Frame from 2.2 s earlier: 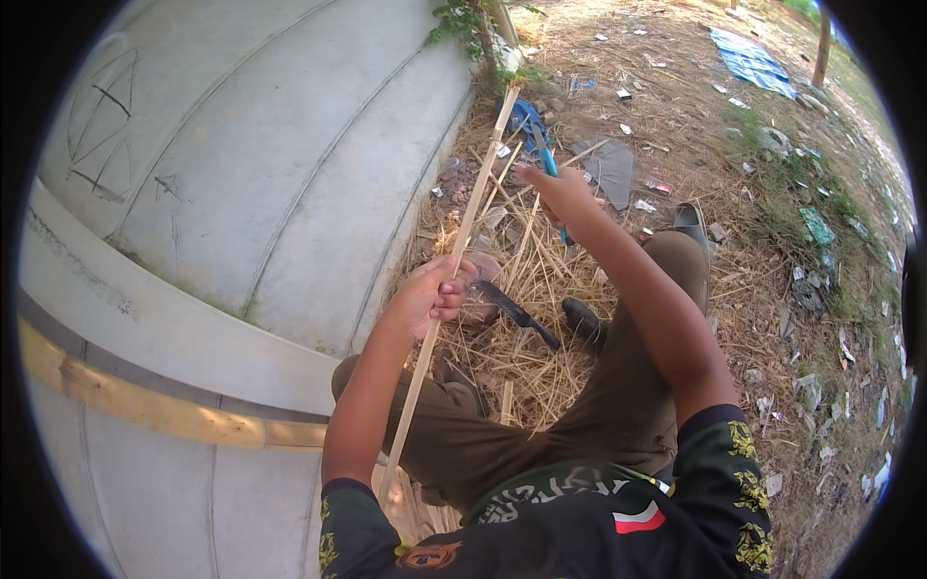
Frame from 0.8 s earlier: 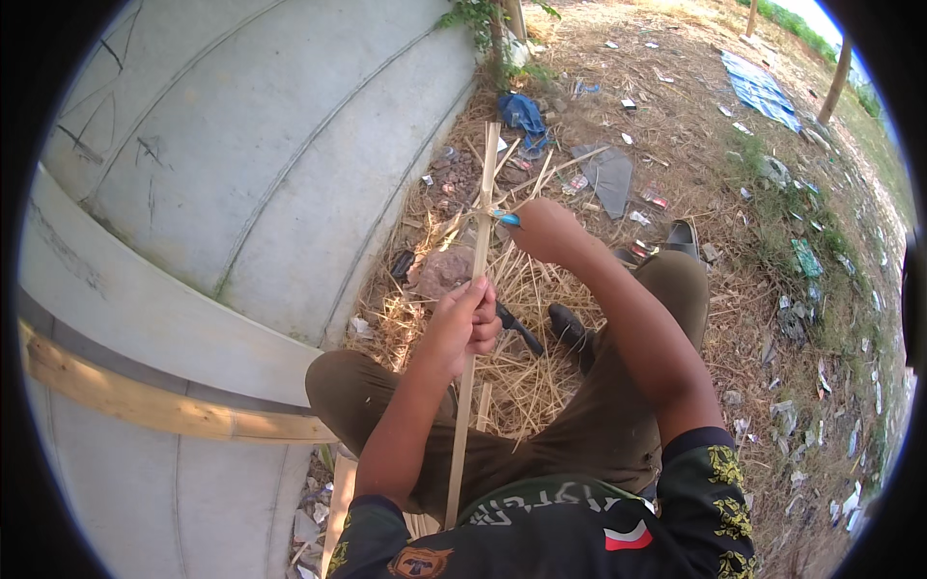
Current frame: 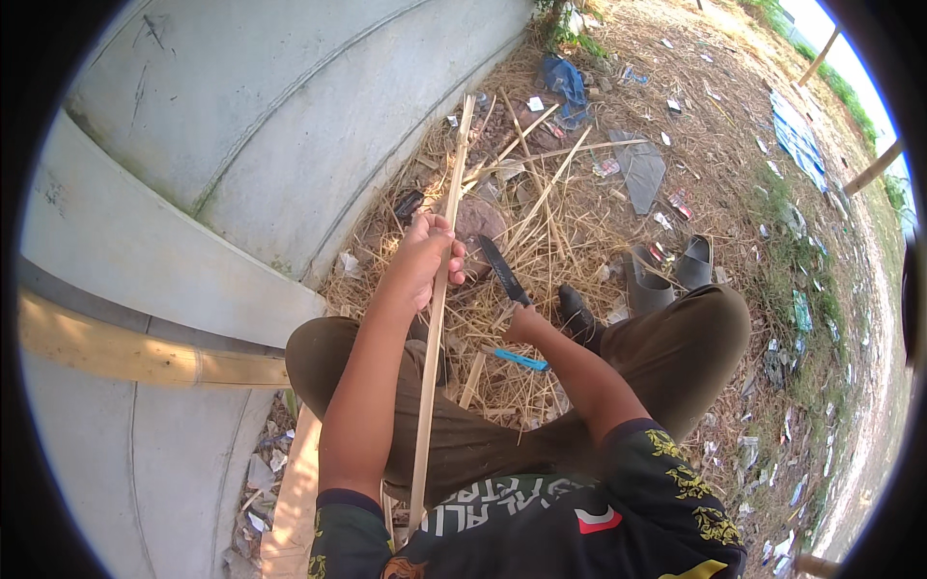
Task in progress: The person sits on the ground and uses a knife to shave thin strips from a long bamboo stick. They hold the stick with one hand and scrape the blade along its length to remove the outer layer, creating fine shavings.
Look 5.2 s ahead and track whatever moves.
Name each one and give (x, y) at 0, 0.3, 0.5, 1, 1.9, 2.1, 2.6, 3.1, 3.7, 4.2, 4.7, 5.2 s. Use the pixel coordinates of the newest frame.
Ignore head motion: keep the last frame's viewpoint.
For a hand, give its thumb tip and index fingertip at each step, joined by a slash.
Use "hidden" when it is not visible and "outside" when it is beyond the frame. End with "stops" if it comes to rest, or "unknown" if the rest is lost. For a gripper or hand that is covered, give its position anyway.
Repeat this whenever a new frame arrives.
long bamboo strip: (437, 311) (409, 294) (395, 317) (382, 309) (302, 183) (331, 162) (323, 153) (305, 134) (307, 150) (295, 163) (285, 162) (299, 172)
large black knife: (507, 276) (507, 274) (505, 274) (506, 273) (505, 276) (506, 278) (507, 288) (510, 268) (434, 251) (407, 221) (437, 238) (436, 240)
left hand: (452, 231)/(449, 223) (416, 208)/(420, 201) (409, 202)/(413, 203) (400, 206)/(407, 191) (365, 144)/(424, 208) (368, 143)/(434, 197) (379, 156)/(388, 177) (389, 167)/(391, 182) (370, 145)/(373, 140) (356, 160)/(352, 153) (362, 140)/(368, 166) (356, 136)/(356, 185)
right hand: (509, 336)/(520, 311) (526, 330)/(534, 302) (516, 327)/(528, 302) (523, 323)/(527, 307) (519, 322)/(524, 312) (520, 326)/(525, 315) (522, 320)/(535, 313) (515, 298)/(522, 309) (434, 289)/(443, 291) (435, 269)/(442, 278) (446, 267)/(451, 284) (443, 266)/(446, 290)

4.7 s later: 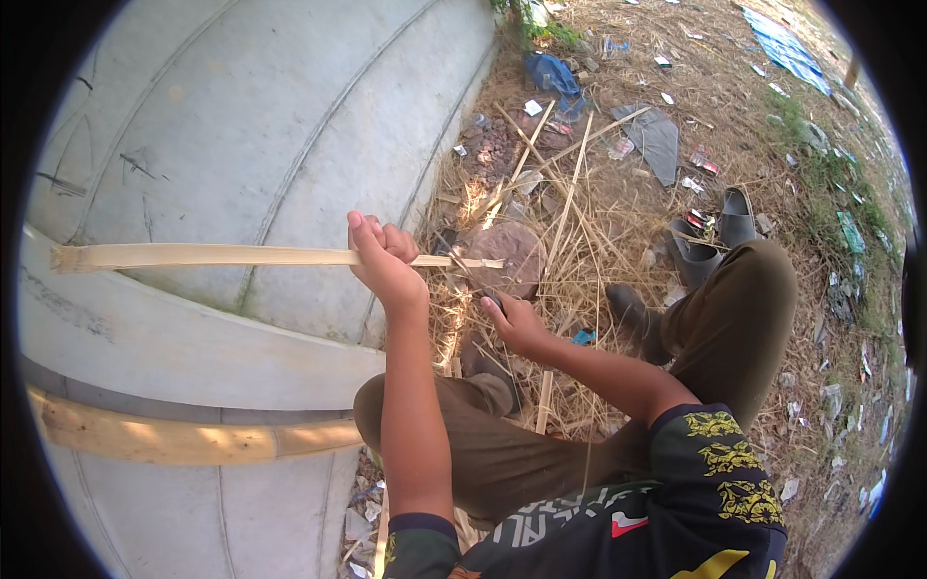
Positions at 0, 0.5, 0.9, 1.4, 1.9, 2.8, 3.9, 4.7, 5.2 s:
long bamboo strip: (297, 256) (313, 262) (309, 264) (314, 256) (316, 247) (311, 248) (327, 243) (322, 242) (319, 244)
large black knife: (471, 276) (471, 278) (514, 294) (500, 238) (504, 237) (502, 282) (502, 241) (493, 260) (481, 237)
left hand: (360, 214)/(375, 236) (354, 212)/(370, 258) (328, 219)/(359, 259) (337, 208)/(361, 257) (358, 201)/(369, 252) (362, 202)/(367, 251) (383, 202)/(376, 250) (380, 199)/(376, 246) (390, 206)/(378, 256)
right hand: (487, 302)/(498, 316) (484, 301)/(495, 322) (519, 309)/(529, 330) (507, 271)/(509, 295) (502, 260)/(505, 279) (503, 295)/(517, 319) (511, 268)/(519, 295) (506, 282)/(516, 310) (500, 257)/(511, 288)

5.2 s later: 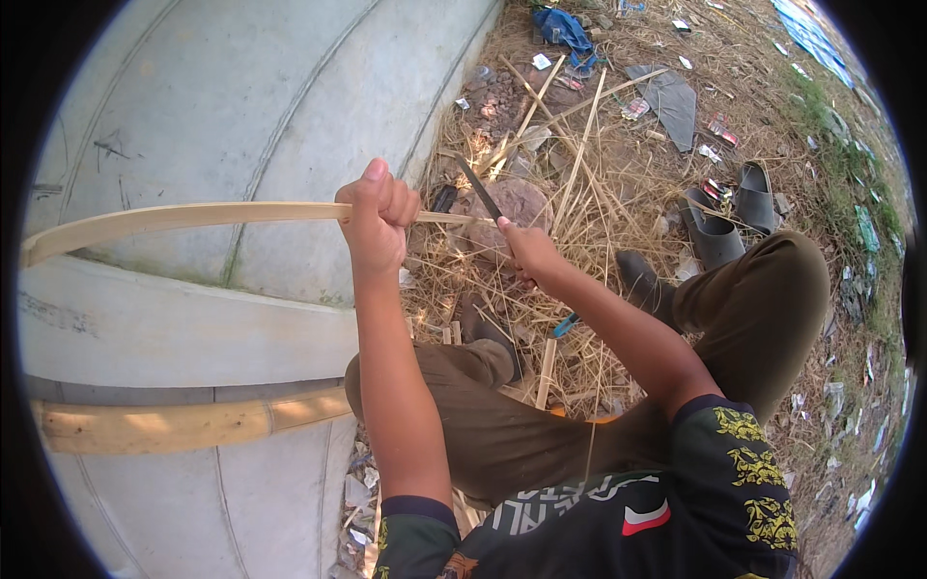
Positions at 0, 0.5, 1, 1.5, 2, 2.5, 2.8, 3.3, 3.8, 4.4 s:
long bamboo strip: (297, 211) (299, 208) (302, 206) (300, 210) (336, 250) (294, 203) (304, 181) (311, 163) (297, 164) (293, 218)
large black knife: (484, 195) (484, 232) (470, 228) (488, 242) (545, 243) (539, 246) (535, 254) (497, 219) (478, 191) (535, 216)
left hand: (376, 164)/(365, 220) (377, 161)/(369, 217) (372, 159)/(369, 210) (356, 163)/(361, 215) (218, 239)/(275, 274) (328, 186)/(367, 199) (316, 191)/(369, 184) (330, 174)/(388, 176) (314, 173)/(373, 184) (243, 238)/(321, 226)
right hand: (504, 217)/(515, 252) (488, 246)/(509, 270) (481, 240)/(499, 264) (499, 263)/(511, 290) (541, 256)/(544, 285) (530, 255)/(535, 285) (528, 261)/(532, 294) (509, 245)/(516, 273) (499, 221)/(504, 254) (525, 223)/(519, 244)

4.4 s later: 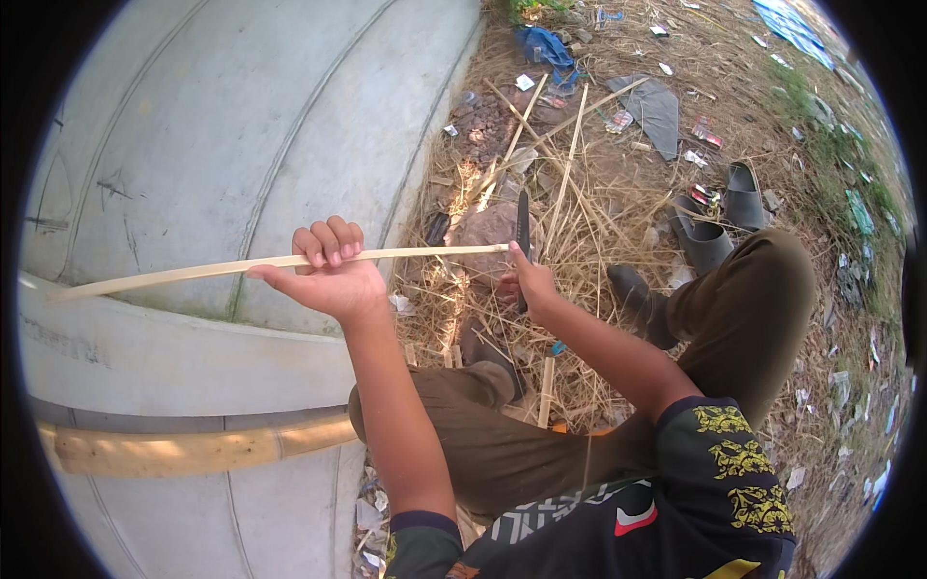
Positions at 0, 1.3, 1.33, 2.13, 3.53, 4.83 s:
long bamboo strip: (290, 261) (487, 125) (490, 127) (501, 280) (392, 344) (397, 368)
large black knife: (523, 239) outside (691, 2) (598, 14) (516, 274) (506, 273)
left hand: (245, 281)/(316, 267) (385, 207)/(455, 251) (401, 213)/(465, 263) (519, 195)/(533, 230) (456, 302)/(455, 299) (470, 307)/(469, 305)
right hand: (513, 247)/(510, 268) outside outside/(603, 3) (551, 55)/(548, 75) (530, 299)/(546, 312) (520, 275)/(535, 289)

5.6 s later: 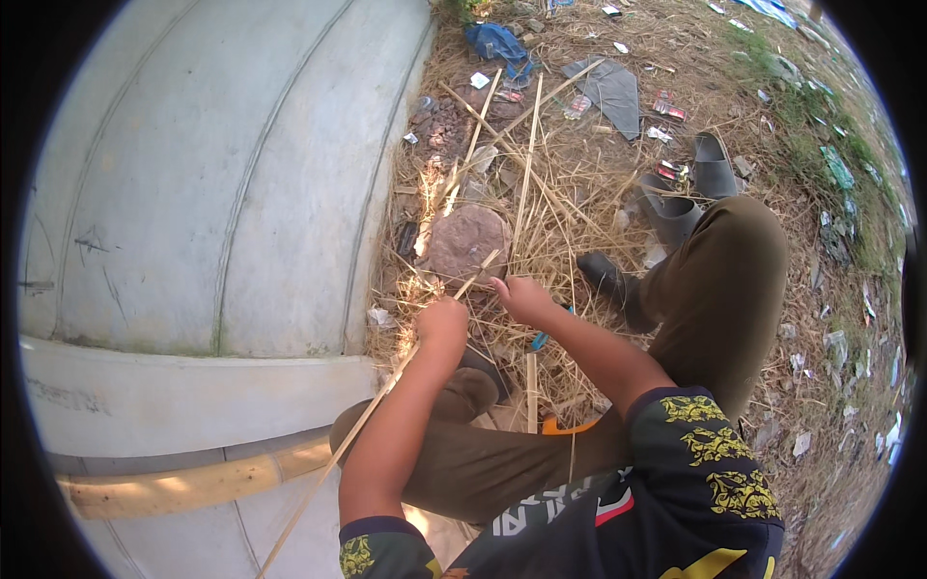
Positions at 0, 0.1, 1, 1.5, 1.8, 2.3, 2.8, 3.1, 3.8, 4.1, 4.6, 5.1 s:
long bamboo strip: (392, 381) (395, 379) (375, 392) (368, 393) (369, 400) (368, 397) (359, 385) (399, 343) (398, 324) (423, 308) (462, 300) (457, 298)
blue utility knife: (540, 340) (540, 340) (540, 340) (540, 340) (540, 340) (540, 340) (540, 340) (540, 340) (527, 314) (516, 196) (469, 241) (493, 228)
large black knife: (472, 282) (471, 280) (428, 289) (463, 277) (504, 268) (475, 269) (494, 255) (498, 252) (503, 263) (519, 280) stops
left hand: (448, 320)/(447, 318) (451, 318)/(449, 315) (442, 316)/(435, 313) (447, 309)/(435, 319) (450, 312)/(440, 324) (447, 308)/(435, 316) (427, 310)/(419, 318) (411, 295)/(423, 311) (416, 281)/(426, 297) (429, 278)/(444, 291) (464, 280)/(475, 297) (462, 286)/(463, 298)
right hand: (488, 284)/(501, 293) (488, 282)/(502, 292) (461, 301)/(481, 310) (475, 297)/(493, 305) (505, 288)/(521, 300) (493, 293)/(509, 305) (505, 278)/(519, 292) (528, 284)/(530, 277) (547, 312)/(549, 308) (515, 198)/(547, 202) (491, 234)/(517, 216) (496, 213)/(527, 206)

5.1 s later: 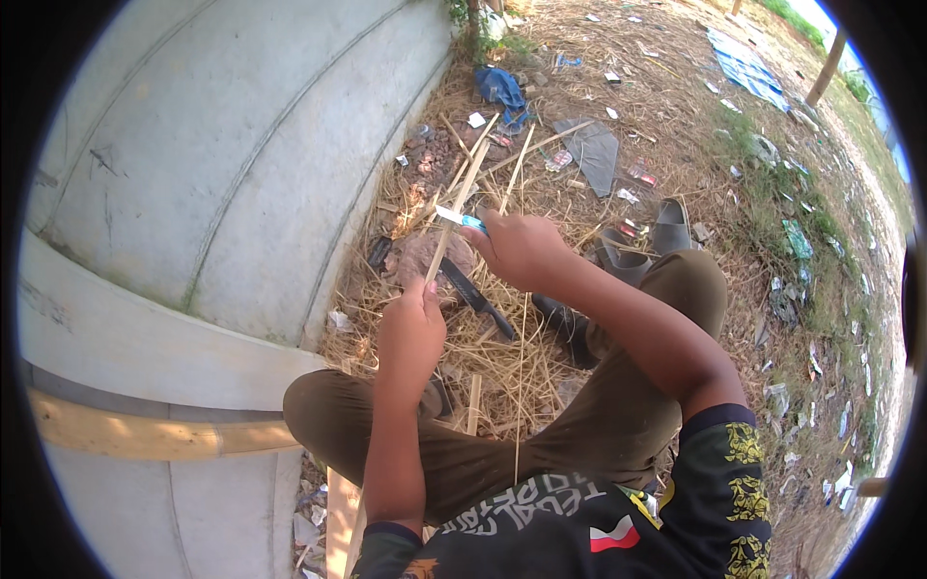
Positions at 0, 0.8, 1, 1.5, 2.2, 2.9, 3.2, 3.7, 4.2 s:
long bamboo strip: (424, 297) (439, 303) (446, 307) (464, 326) (543, 319) (454, 314) (489, 319) (462, 312) (454, 313)
blue utility knife: (475, 224) (553, 176) (564, 190) (541, 195) (611, 107) (505, 230) (554, 142) (504, 204) (510, 222)
left hand: (431, 286)/(429, 299) (445, 292)/(457, 303) (447, 284)/(458, 302) (460, 252)/(465, 291) (512, 310)/(507, 365) (465, 287)/(476, 307) (497, 319)/(500, 334) (451, 278)/(467, 309) (447, 283)/(461, 314)
right hand: (471, 231)/(497, 231) (512, 191)/(531, 197) (505, 216)/(520, 214) (507, 213)/(513, 209) (594, 128)/(595, 133) (494, 220)/(500, 221) (557, 163)/(555, 162) (506, 210)/(512, 211) (494, 217)/(497, 218)

